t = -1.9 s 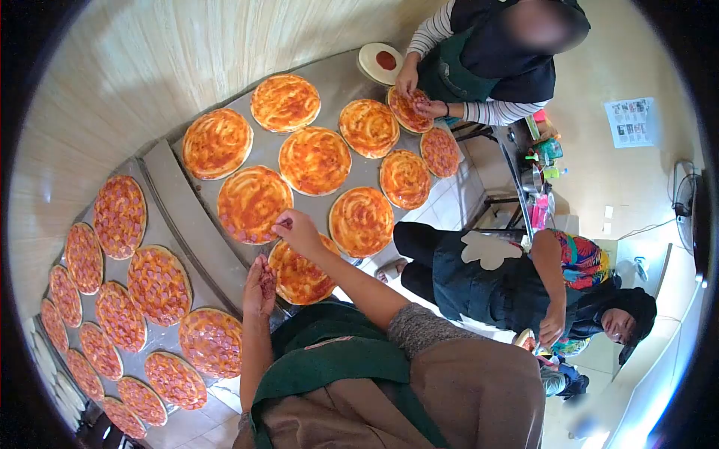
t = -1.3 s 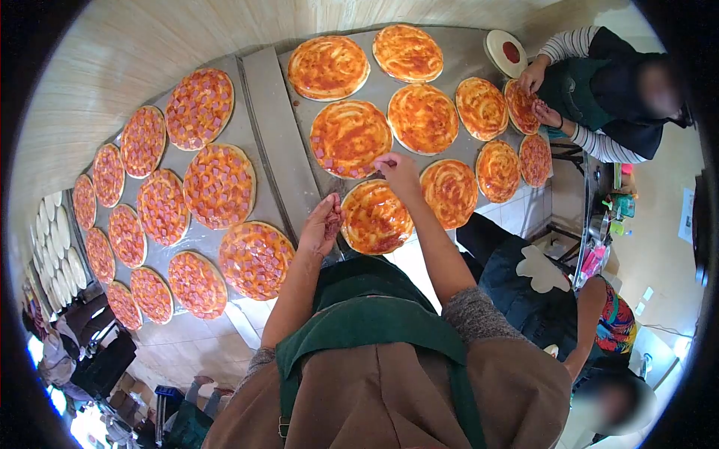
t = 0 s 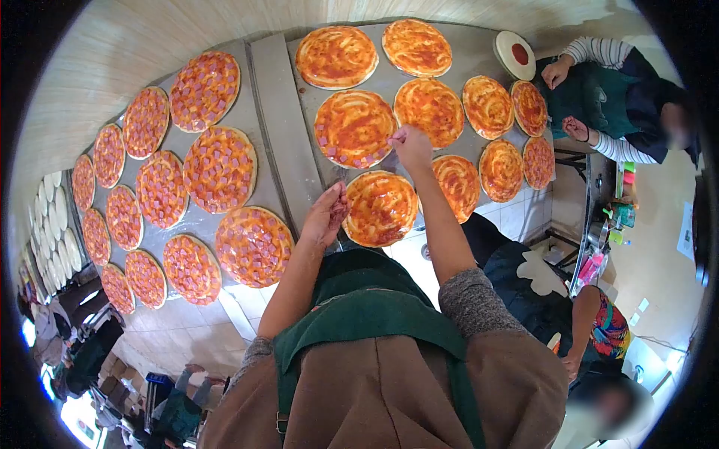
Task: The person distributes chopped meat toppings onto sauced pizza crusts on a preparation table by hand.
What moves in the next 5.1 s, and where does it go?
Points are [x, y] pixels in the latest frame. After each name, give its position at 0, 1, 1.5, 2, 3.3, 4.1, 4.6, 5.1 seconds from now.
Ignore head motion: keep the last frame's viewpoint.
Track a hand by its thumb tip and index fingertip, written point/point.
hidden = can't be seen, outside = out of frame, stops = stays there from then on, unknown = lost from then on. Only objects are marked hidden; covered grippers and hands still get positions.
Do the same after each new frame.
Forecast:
handful of chopped pink meat: [338, 210] [356, 186] [353, 187] [353, 176] [343, 175] [335, 184] stops
left hand: [336, 186]/[344, 186] [356, 158]/[361, 160] [354, 160]/[360, 162] [344, 156]/[357, 156] [334, 155]/[348, 151] [328, 163]/[341, 158] [329, 165]/[342, 160] [325, 170]/[337, 165]
right hand: [393, 141]/[396, 139] [400, 127]/[405, 129] [404, 121]/[407, 124] [393, 115]/[396, 113] [390, 119]/[385, 115] [385, 103]/[385, 100] [379, 95]/[382, 95] [378, 96]/[382, 96]

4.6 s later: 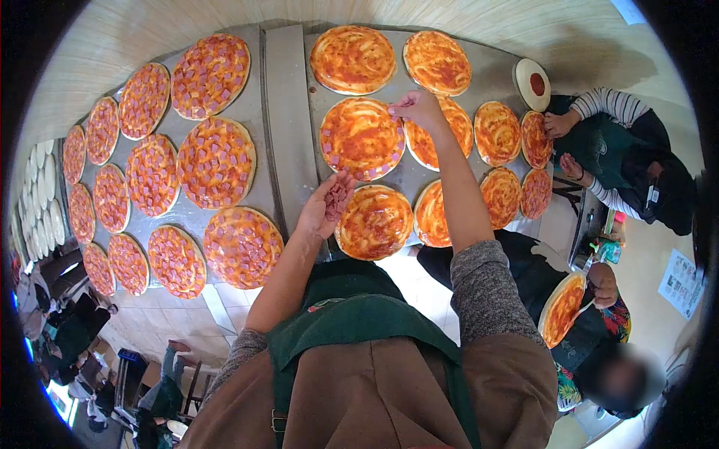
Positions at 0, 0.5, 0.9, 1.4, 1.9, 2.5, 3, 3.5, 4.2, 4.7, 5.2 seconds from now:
handful of chopped pink meat: [336, 199] [331, 201] [332, 201] [331, 202] [328, 199] [323, 197] [310, 181] [306, 173] [304, 185] [300, 191] [295, 188]
left hand: [332, 177]/[345, 172] [327, 181]/[339, 177] [327, 181]/[340, 178] [327, 183]/[340, 180] [323, 180]/[336, 177] [317, 180]/[331, 175] [300, 164]/[317, 154] [289, 160]/[303, 144] [293, 169]/[304, 161] [289, 175]/[298, 169] [285, 174]/[294, 166]
right hand: [393, 109]/[396, 109] [392, 109]/[396, 109] [396, 98]/[396, 96] [373, 103]/[380, 105] [368, 93]/[368, 90] [350, 93]/[352, 90] [328, 124]/[331, 122] [319, 179]/[320, 167] [328, 147]/[327, 146] [341, 107]/[342, 108] [333, 117]/[335, 118]

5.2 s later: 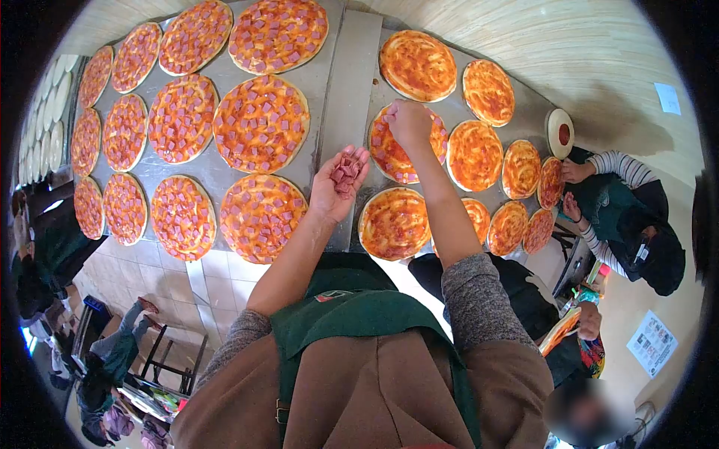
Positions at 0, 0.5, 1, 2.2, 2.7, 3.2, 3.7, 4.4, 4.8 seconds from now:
handful of chopped pink meat: [346, 172] [349, 175] [357, 176] [355, 182] [346, 183] [349, 183] stops
left hand: [339, 155]/[351, 150] [343, 154]/[356, 150] [352, 155]/[364, 153] [350, 163]/[361, 163] [340, 166]/[349, 165] [344, 166]/[354, 165] [347, 168]/[355, 168] stops
right hand: [393, 114]/[394, 115] [361, 168]/[365, 161] [372, 177]/[378, 167] [379, 174]/[379, 167] [387, 145]/[392, 140] [406, 153]/[404, 148] [400, 153]/[406, 153] [407, 166]/[410, 165] [422, 161]/[421, 160]

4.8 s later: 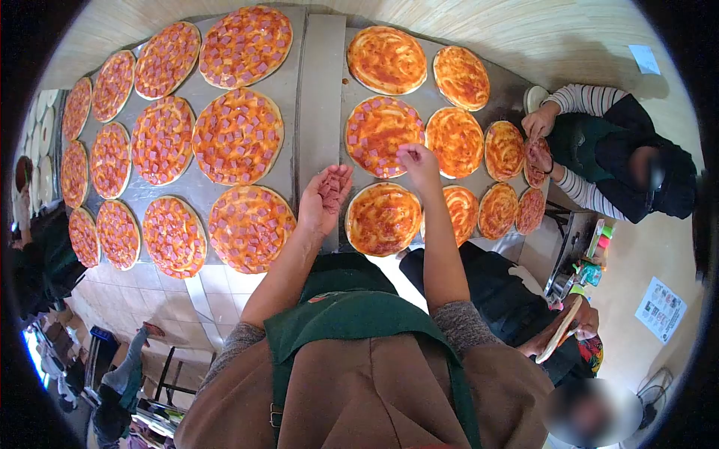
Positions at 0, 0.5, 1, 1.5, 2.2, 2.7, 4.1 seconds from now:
right hand: [400, 153]/[398, 152] [400, 160]/[404, 159] [419, 153]/[418, 150] [420, 141]/[422, 140] [416, 133]/[421, 131] [412, 119]/[410, 116] [392, 113]/[394, 114]

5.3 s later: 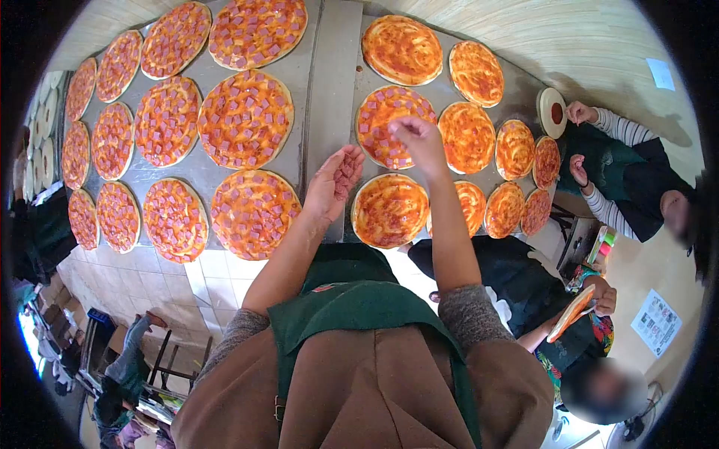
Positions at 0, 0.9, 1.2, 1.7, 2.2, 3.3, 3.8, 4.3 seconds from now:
handful of chopped pink meat: [344, 174] [337, 180] [340, 179] [344, 176] [349, 183] [348, 180] [356, 178] [360, 188]
left hand: [340, 153]/[351, 148] [332, 158]/[344, 152] [334, 157]/[347, 152] [337, 156]/[352, 150] [346, 161]/[361, 156] [342, 160]/[358, 153] [355, 158]/[371, 152] [370, 168]/[374, 159]
right hand: [392, 128]/[391, 126] [386, 109]/[388, 110] [381, 120]/[381, 119] [361, 146]/[361, 143] [389, 144]/[390, 144] [372, 148]/[374, 145] [370, 170]/[373, 160] [382, 166]/[384, 161]

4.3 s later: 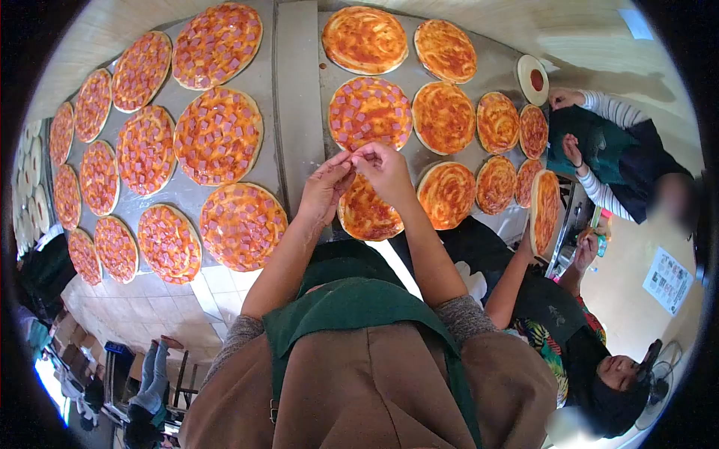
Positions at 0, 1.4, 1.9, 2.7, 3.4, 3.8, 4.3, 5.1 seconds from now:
left hand: [344, 164]/[348, 154] [326, 166]/[332, 158] [324, 164]/[331, 156] [327, 162]/[335, 155] [325, 160]/[339, 154] unknown
right hand: [356, 161]/[357, 155] [375, 103]/[379, 91] [386, 101]/[388, 102] [398, 112]/[395, 112] [395, 122]/[389, 121] [388, 123]/[385, 121] [364, 138]/[369, 135] [350, 165]/[350, 160]

